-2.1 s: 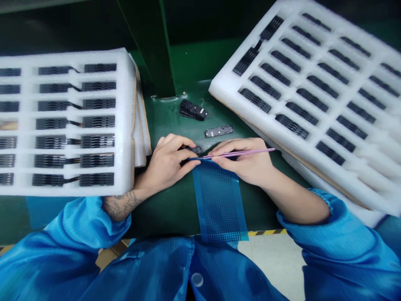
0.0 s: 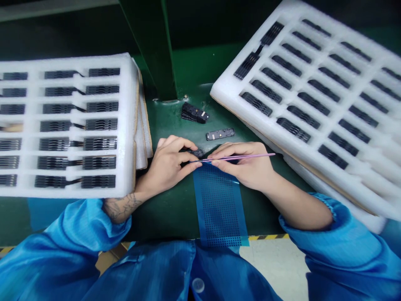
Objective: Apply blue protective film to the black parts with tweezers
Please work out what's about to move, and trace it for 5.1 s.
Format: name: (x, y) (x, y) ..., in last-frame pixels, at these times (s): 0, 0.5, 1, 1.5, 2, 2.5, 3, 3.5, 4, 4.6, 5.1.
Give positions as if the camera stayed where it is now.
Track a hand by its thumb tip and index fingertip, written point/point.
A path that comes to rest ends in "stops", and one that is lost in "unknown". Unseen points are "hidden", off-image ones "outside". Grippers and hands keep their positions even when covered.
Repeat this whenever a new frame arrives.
pink tweezers: (238, 157) (238, 156) (246, 149) (243, 168) (233, 158) (242, 146) (242, 145) (242, 144) (239, 149) (222, 160) (242, 141)
left hand: (200, 162)/(198, 163) (200, 163)/(199, 163) (198, 165)/(196, 160) (178, 157)/(187, 156) (189, 161)/(192, 155) (188, 158)/(190, 154) (189, 158)/(190, 155) (189, 158)/(191, 155) (189, 161)/(200, 152) (190, 163)/(195, 162) (191, 162)/(194, 162)
right hand: (211, 163)/(210, 160) (212, 160)/(212, 158) (216, 148)/(218, 148) (210, 172)/(207, 172) (217, 172)/(211, 164) (215, 148)/(216, 147) (214, 147)/(215, 147) (213, 147)/(214, 148) (213, 148)/(213, 151) (211, 164)/(206, 162) (237, 137)/(230, 142)

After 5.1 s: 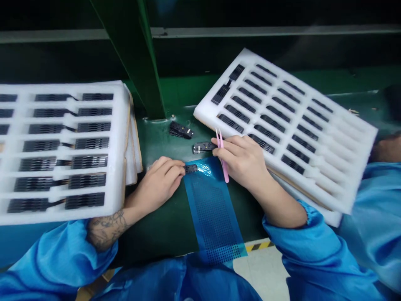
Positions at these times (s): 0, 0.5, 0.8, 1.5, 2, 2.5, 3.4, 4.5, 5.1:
pink tweezers: (222, 156) (225, 167) (224, 162) (219, 163) (220, 163) (227, 154) (224, 157) stops
blue protective film sheet: (213, 209) (213, 209) (208, 209) (205, 213) stops
stack of flat black parts: (189, 169) (182, 160) (183, 160) (183, 161) (184, 162) (187, 161) (188, 166) stops
left hand: (180, 176)/(183, 176) (187, 178)/(189, 164) (187, 174)/(190, 166) (187, 174)/(187, 168) (186, 173)/(187, 169) (181, 170)/(183, 168) (184, 176)/(188, 174) (184, 176)/(191, 168) (184, 176)/(192, 164)
right hand: (218, 152)/(213, 156) (217, 165)/(197, 164) (203, 169)/(199, 165) (199, 170)/(197, 167) (199, 169)/(198, 167) (205, 158)/(207, 157) (201, 160)/(203, 159) stops

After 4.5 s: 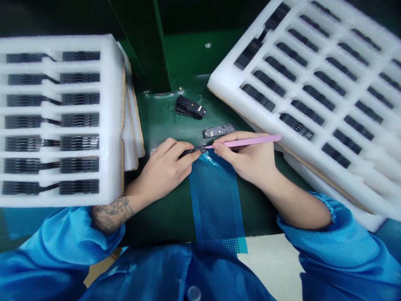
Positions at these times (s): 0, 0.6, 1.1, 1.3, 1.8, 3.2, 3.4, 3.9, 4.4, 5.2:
pink tweezers: (243, 142) (244, 143) (219, 161) (228, 162) (246, 139) (229, 127) (227, 132) (254, 156) (240, 151) (253, 170)
flat black part with silver contacts: (219, 131) (219, 131) (219, 131) (219, 131) (219, 131) (215, 133) (212, 137) (219, 147) (219, 143) (222, 135)
stack of flat black parts: (197, 150) (197, 149) (196, 154) (199, 153) (193, 143) (190, 144) (191, 144) (191, 143) (191, 143) (192, 146)
left hand: (191, 162)/(200, 153) (191, 162)/(201, 149) (191, 162)/(195, 157) (191, 161)/(193, 157) (185, 155)/(192, 150) (192, 162)/(189, 155) (193, 162)/(188, 155) (192, 162)/(189, 155) (192, 162)/(191, 152) (197, 168)/(193, 156)
right hand: (212, 145)/(214, 145) (214, 145)/(214, 145) (206, 162)/(205, 161) (216, 158)/(215, 159) (237, 137)/(230, 137) (230, 126)/(222, 130) (225, 127)/(220, 132) (228, 140)/(250, 143) (221, 152)/(235, 152) (239, 166)/(203, 151)

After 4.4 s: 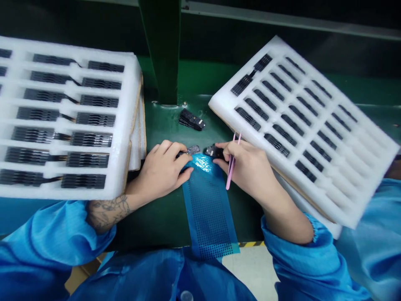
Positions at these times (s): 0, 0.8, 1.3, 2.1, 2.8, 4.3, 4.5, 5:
pink tweezers: (232, 161) (244, 175) (229, 162) (228, 162) (235, 155) (234, 154) (234, 154) (248, 157)
flat black part with silver contacts: (216, 152) (219, 146) (219, 146) (219, 146) (219, 146) (219, 146) (219, 146) (219, 142)
stack of flat black parts: (190, 150) (191, 153) (191, 155) (192, 155) (193, 152) (192, 158) stops
left hand: (190, 168)/(190, 159) (194, 173)/(191, 162) (195, 175)/(191, 165) (195, 174)/(192, 165) (192, 169)/(192, 156) (185, 168)/(188, 165) stops
right hand: (216, 161)/(228, 162) (234, 171)/(203, 157) (203, 171)/(204, 162) (201, 169)/(202, 163) (208, 157)/(209, 155) (206, 154)/(208, 154) (206, 155)/(208, 154) (224, 159)/(220, 150)

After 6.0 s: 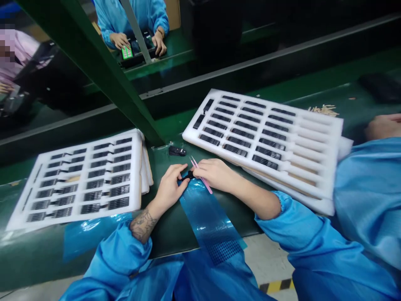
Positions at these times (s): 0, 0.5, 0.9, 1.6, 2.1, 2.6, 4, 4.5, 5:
pink tweezers: (201, 175) (203, 170) (201, 174) (197, 181) (194, 178) (154, 132) (192, 180) (194, 173) (201, 200)
flat black part with silver contacts: (190, 174) (190, 174) (191, 174) (58, 186) hidden hidden hidden hidden hidden
stack of flat black parts: (185, 176) (189, 176) (190, 175) (55, 188) hidden hidden hidden hidden hidden
second stack of flat black parts: hidden hidden hidden hidden hidden hidden (62, 195) (93, 208) (140, 227)
left hand: (187, 178)/(189, 166) (189, 179)/(189, 170) (189, 179)/(188, 174) (59, 191)/(58, 183) (59, 185)/(62, 181) outside/(308, 293) (59, 196)/(64, 189) unknown
right hand: (195, 173)/(197, 176) (199, 172)/(198, 175) (197, 176)/(199, 179) (189, 192)/(193, 184) (187, 187)/(191, 180) (146, 133)/(164, 131) (186, 189)/(189, 184) (187, 181)/(189, 177) (181, 217)/(194, 208)

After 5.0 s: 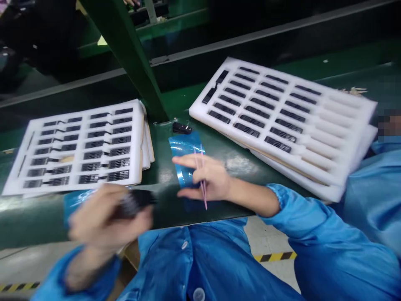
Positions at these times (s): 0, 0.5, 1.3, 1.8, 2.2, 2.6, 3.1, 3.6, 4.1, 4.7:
pink tweezers: (202, 178) (198, 153) (204, 147) (209, 153) (201, 154) (203, 153) (202, 154) (215, 145) (225, 139) (220, 141)
blue protective film sheet: (191, 171) (191, 171) (191, 171) (194, 185) (194, 183) (195, 187) (197, 189) (205, 191) (207, 193) (207, 193)
second stack of flat black parts: (135, 201) (176, 157) hidden hidden hidden hidden hidden (177, 149) (191, 157) (192, 158)
left hand: (139, 192)/(127, 188) (183, 165)/(179, 151) (184, 171)/(181, 160) (183, 164)/(180, 157) (184, 166)/(181, 160) (185, 167)/(181, 164) (185, 166)/(182, 164) (184, 160)/(182, 151) (184, 165)/(188, 158) (185, 167)/(189, 160)
right hand: (179, 194)/(194, 186) (196, 149)/(195, 153) (194, 151)/(201, 152) (195, 152)/(185, 157) (187, 166)/(185, 158) (186, 162)/(186, 159) (185, 163)/(184, 160) (196, 151)/(200, 151) (205, 140)/(209, 142) (200, 146)/(203, 147)

